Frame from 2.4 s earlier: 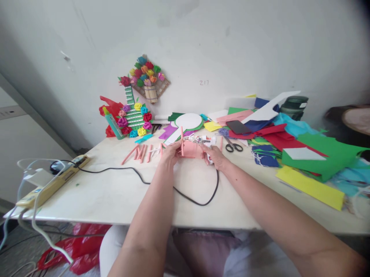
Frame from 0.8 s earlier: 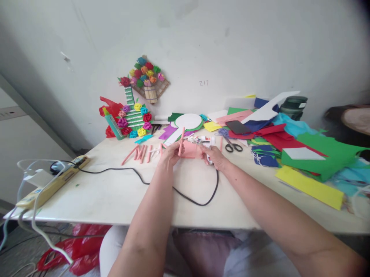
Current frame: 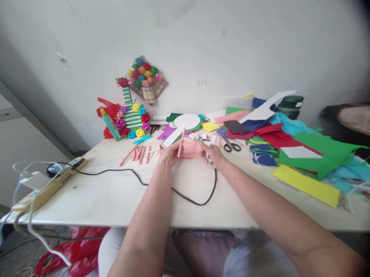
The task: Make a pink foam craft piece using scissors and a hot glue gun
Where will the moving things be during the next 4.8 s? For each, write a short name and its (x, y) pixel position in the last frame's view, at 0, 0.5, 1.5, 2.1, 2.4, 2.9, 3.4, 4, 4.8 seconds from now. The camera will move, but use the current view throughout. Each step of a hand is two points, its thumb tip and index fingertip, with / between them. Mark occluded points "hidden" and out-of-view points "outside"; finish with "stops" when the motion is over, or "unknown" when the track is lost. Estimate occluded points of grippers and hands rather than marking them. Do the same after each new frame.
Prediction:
right hand: (200, 142)/(202, 153) (199, 143)/(202, 154) (201, 141)/(203, 152) (203, 140)/(203, 152) (207, 138)/(204, 149) (204, 140)/(203, 151) stops

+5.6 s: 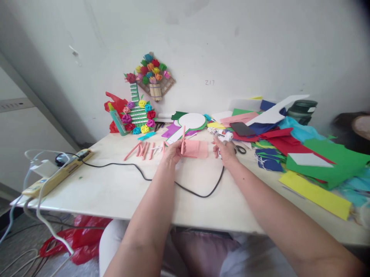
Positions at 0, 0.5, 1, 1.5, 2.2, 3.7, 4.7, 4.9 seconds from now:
white hot glue gun: (223, 136) (218, 140) (209, 143) (208, 144) (223, 135) (213, 141) stops
rolled pink tube: (183, 140) (183, 139) (154, 137) (149, 143) hidden hidden hidden hidden
pink foam sheet: (194, 149) (194, 149) (194, 149) (194, 149) (194, 149) (202, 149) (189, 138) (189, 138)
left hand: (183, 140)/(184, 140) (184, 139)/(183, 142) (155, 139)/(155, 140) (151, 146)/(148, 147) (185, 135)/(183, 138) (199, 157)/(201, 159) (179, 138)/(177, 137) (178, 138)/(176, 137)
right hand: (214, 136)/(214, 143) (208, 141)/(212, 151) (203, 146)/(207, 149) (202, 147)/(206, 150) (215, 137)/(217, 142) (210, 145)/(215, 146) (208, 148)/(210, 146) (210, 146)/(214, 145)

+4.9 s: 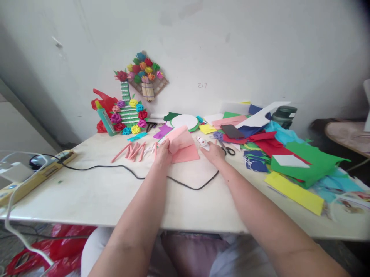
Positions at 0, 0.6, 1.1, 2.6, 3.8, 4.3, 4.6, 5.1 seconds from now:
white hot glue gun: (203, 143) (205, 151) (201, 152) stops
pink foam sheet: (180, 140) (184, 146) (188, 151) (188, 149) (184, 149) stops
thin white rod: hidden hidden hidden (178, 123) (187, 145) stops
right hand: (202, 148)/(205, 147) (210, 153)/(208, 147) (209, 135)/(212, 139) (182, 125)/(182, 124) (193, 146)/(194, 147) (192, 146)/(194, 147) (191, 146)/(192, 146) (189, 145)/(190, 145)

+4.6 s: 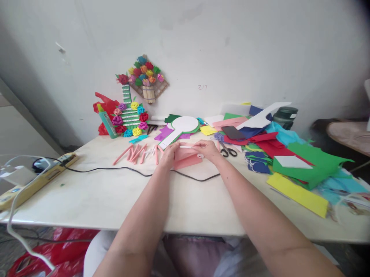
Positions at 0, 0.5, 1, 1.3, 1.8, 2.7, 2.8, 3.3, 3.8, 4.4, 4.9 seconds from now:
right hand: (193, 148)/(193, 148) (191, 147)/(191, 147) (202, 136)/(199, 142) (197, 143)/(198, 146) (196, 143)/(198, 146) (195, 143)/(197, 145) (194, 143)/(195, 144) stops

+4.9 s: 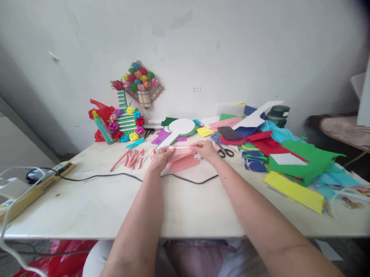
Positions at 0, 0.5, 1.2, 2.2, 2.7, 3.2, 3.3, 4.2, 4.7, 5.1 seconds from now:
white hot glue gun: (199, 156) (199, 156) (198, 155) (193, 142) (190, 145) (189, 146) (189, 146) (195, 144) (199, 142) (199, 141)
thin white rod: (183, 146) (180, 144) (178, 143) (177, 144) (176, 145) (175, 146) (175, 146) (176, 143) stops
left hand: (176, 150)/(176, 150) (172, 147)/(172, 148) (170, 146)/(171, 147) (171, 146)/(172, 147) (172, 146)/(173, 147) (174, 146)/(175, 147) (174, 146)/(175, 146) (171, 145)/(171, 147) stops
right hand: (190, 148)/(189, 148) (203, 141)/(203, 145) (205, 158)/(205, 151) (193, 145)/(195, 146) (190, 149)/(192, 149) (188, 151)/(192, 151) (188, 151)/(192, 150) (193, 146)/(196, 148) (196, 145)/(201, 147) (196, 144)/(201, 146)

